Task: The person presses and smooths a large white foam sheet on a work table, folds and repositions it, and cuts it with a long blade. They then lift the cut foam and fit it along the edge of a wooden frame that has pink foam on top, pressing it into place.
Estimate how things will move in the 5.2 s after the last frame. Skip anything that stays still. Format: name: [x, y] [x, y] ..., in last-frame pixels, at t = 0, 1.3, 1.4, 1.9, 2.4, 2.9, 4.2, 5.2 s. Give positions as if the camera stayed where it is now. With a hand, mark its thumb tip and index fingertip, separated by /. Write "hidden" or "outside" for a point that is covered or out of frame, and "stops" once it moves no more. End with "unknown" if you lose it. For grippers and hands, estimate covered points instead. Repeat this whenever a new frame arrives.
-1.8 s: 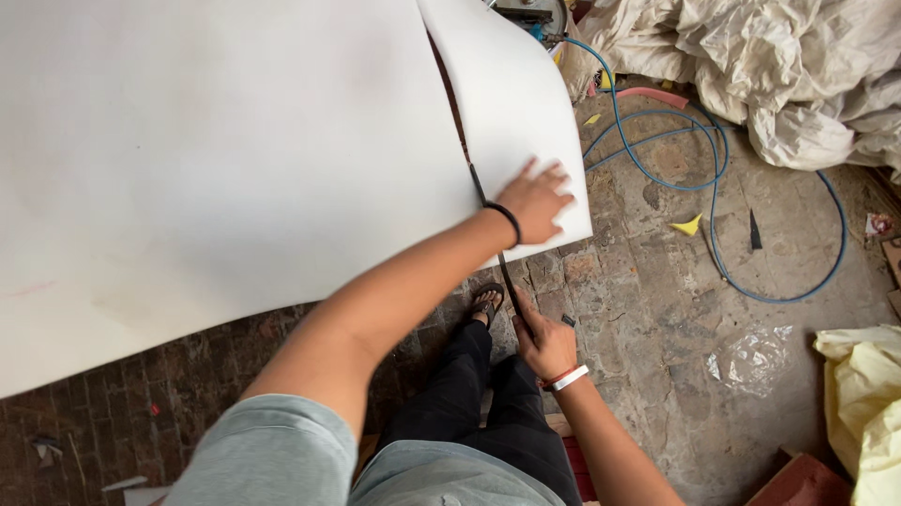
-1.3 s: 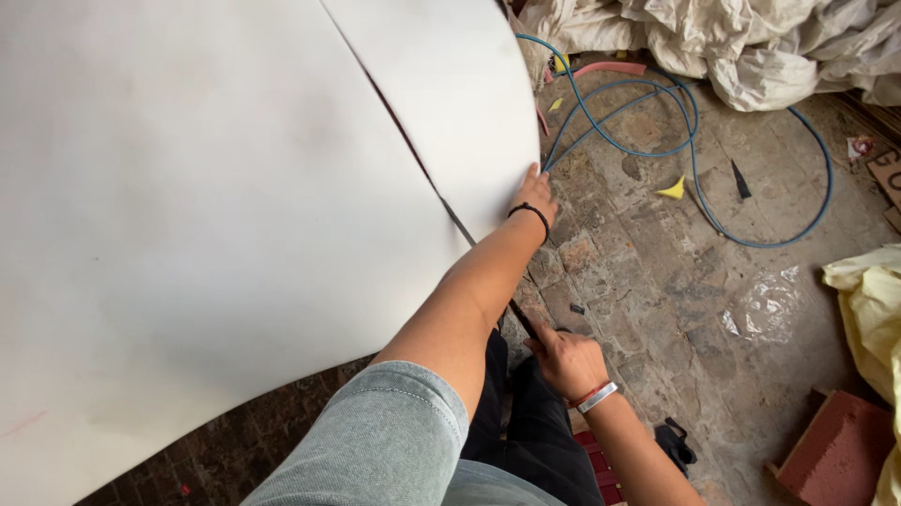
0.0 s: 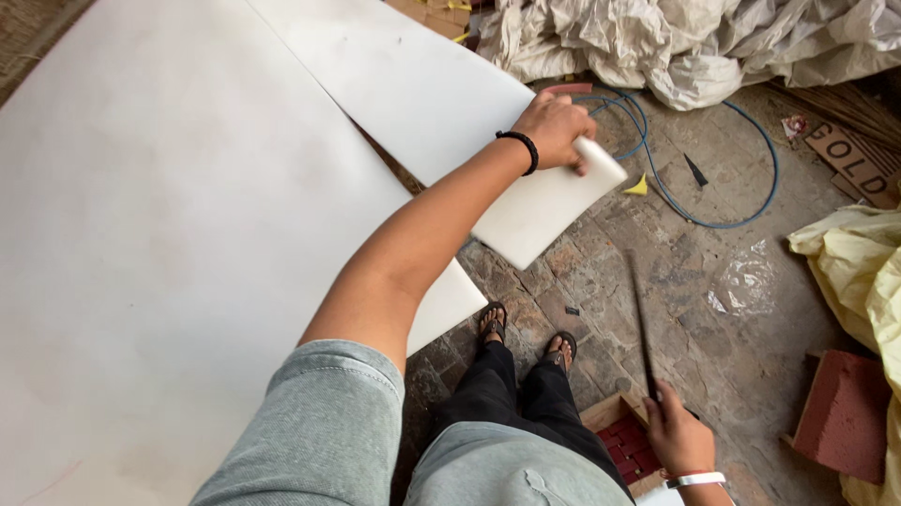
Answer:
long metal blade: [642, 326] outside outside outside outside outside hidden outside
wide white foam piece: [443, 105] [418, 40] [448, 23] outside outside [603, 11] [413, 505] outside
left hand: [591, 184]/[602, 142] [488, 226]/[488, 180] [452, 210]/[433, 168] [400, 216]/[363, 160] [396, 228]/[365, 161] [397, 228]/[370, 160] outside outside
right hand: [645, 395]/[655, 372] [485, 46]/[495, 38] [514, 10]/[529, 4] outside outside [621, 25]/[632, 20] [457, 488]/[466, 488] outside

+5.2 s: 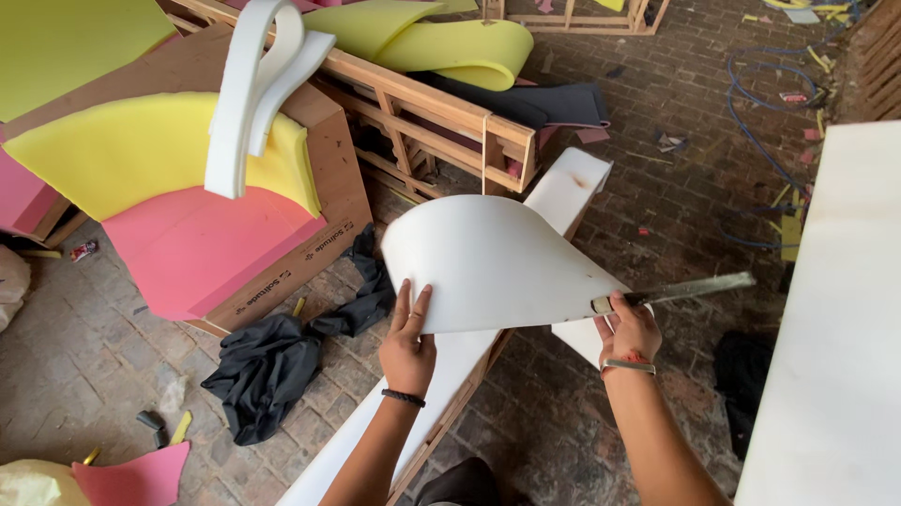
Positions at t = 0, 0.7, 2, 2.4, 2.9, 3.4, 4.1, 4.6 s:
long metal blade: [679, 291] [577, 5] outside outside outside outside hidden hidden
wide white foam piece: [493, 264] [441, 79] hidden hidden hidden hidden hidden hidden
left hand: [423, 332]/[427, 287] [414, 166]/[405, 136] outside outside outside outside outside outside
right hand: [617, 293]/[626, 298] [537, 72]/[543, 74] outside outside outside outside outside outside

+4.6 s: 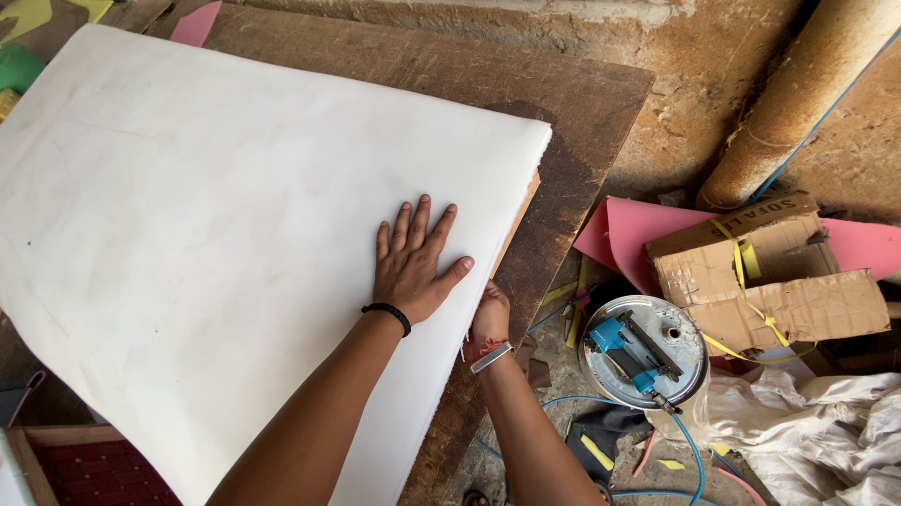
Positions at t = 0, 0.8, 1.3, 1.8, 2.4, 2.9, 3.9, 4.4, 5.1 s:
long metal blade: hidden hidden [523, 126] [509, 149] hidden hidden hidden hidden [496, 172]
left hand: [472, 262]/[452, 207] [469, 264]/[449, 210] [465, 264]/[446, 209] [464, 260]/[446, 206] [463, 255]/[446, 202] [421, 359]/[412, 299] [428, 344]/[421, 293] [420, 354]/[412, 298] [422, 357]/[412, 299]
right hand: [476, 288]/[460, 275] [467, 299]/[458, 282] [473, 285]/[459, 274] [449, 317]/[438, 305] [429, 369]/[420, 351] [402, 414]/[398, 402] outside [450, 377]/[434, 381] [453, 337]/[443, 323]

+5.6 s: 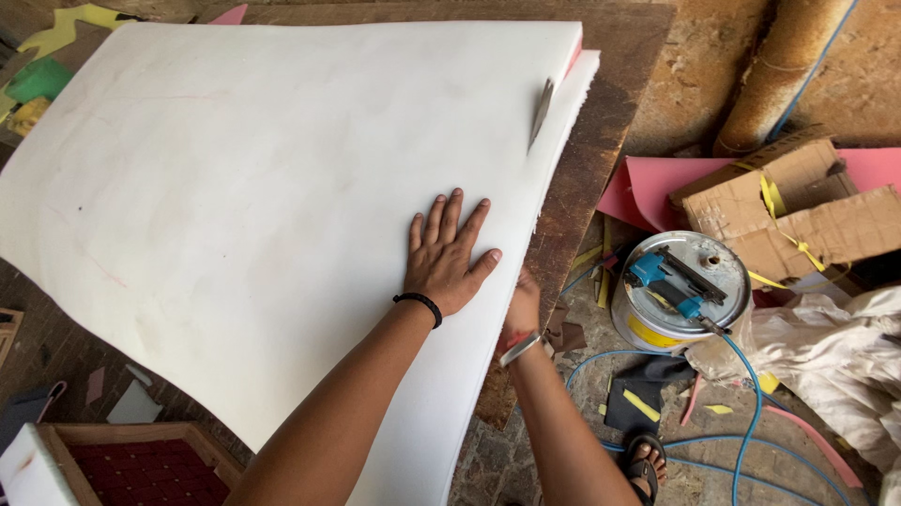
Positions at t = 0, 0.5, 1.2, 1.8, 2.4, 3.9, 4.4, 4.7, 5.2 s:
long metal blade: [539, 118] [511, 203] [506, 218] [491, 245] [477, 270] [647, 302] [593, 228] [544, 245] [542, 255]
narrow white foam strip: [552, 152] [552, 152] [552, 152] [552, 152] [552, 152] [573, 257] [580, 301] [586, 434] [660, 499]
left hand: [496, 254]/[484, 201] [497, 252]/[484, 203] [474, 318]/[464, 266] [468, 314]/[462, 263] [450, 310]/[447, 253] [482, 404]/[481, 387] [474, 421]/[471, 400] [479, 446]/[481, 427] outside/[573, 493]
right hand: [496, 275]/[487, 269] [473, 372]/[459, 367] [461, 379]/[451, 378] [427, 473]/[426, 457] [446, 423]/[436, 421] [692, 430]/[681, 444] [660, 337]/[656, 341] [623, 346]/[619, 348] [615, 357]/[609, 358]

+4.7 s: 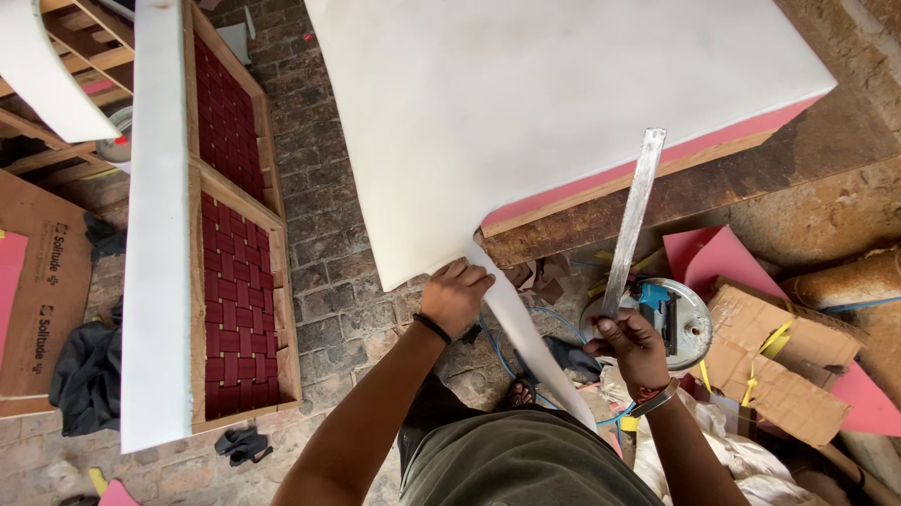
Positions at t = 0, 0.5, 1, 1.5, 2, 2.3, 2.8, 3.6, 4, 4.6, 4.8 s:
long metal blade: [632, 228] [623, 232] [691, 264] [761, 300] [766, 405] [781, 341] [861, 235] [737, 91] [542, 48] [376, 104] [325, 95]
narrow white foam strip: [528, 344] [526, 410] [568, 321] [715, 283] [672, 318] [735, 335] [735, 335] [735, 335] [735, 335] hidden hidden
left hand: [479, 287]/[489, 280] [480, 366]/[492, 360] [488, 326]/[492, 309] [561, 310]/[566, 292] [594, 295]/[606, 270] [632, 231]/[643, 170] [784, 176]/[805, 114] [631, 151]/[619, 112] [477, 199]/[432, 187] [316, 289]/[324, 288] [277, 311]/[298, 305]
right hand: [606, 323]/[602, 322] [595, 324]/[590, 322] [645, 352]/[638, 349] [674, 366]/[663, 366] [659, 436]/[649, 429] [685, 382]/[678, 378] [780, 303]/[770, 299] [702, 186]/[693, 187] [561, 146]/[551, 150] [411, 201]/[407, 206] [367, 190]/[364, 197]

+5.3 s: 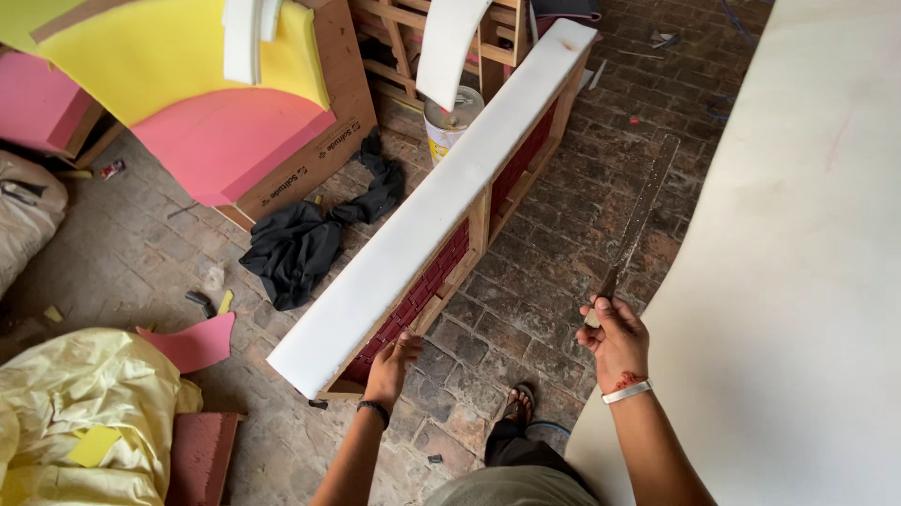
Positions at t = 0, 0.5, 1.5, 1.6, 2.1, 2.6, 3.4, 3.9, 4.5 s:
long metal blade: [638, 222] [585, 168] [786, 58] [803, 37] outside outside outside outside outside
left hand: [403, 333]/[420, 340] [438, 253]/[451, 267] [630, 68]/[627, 96] [647, 50]/[644, 80] [680, 11]/[679, 38] outside/[727, 6] outside outside outside
right hand: [603, 301]/[595, 302] [579, 222]/[571, 227] [749, 91]/[732, 102] [763, 74]/[746, 87] [819, 9]/[809, 20] outside outside outside outside

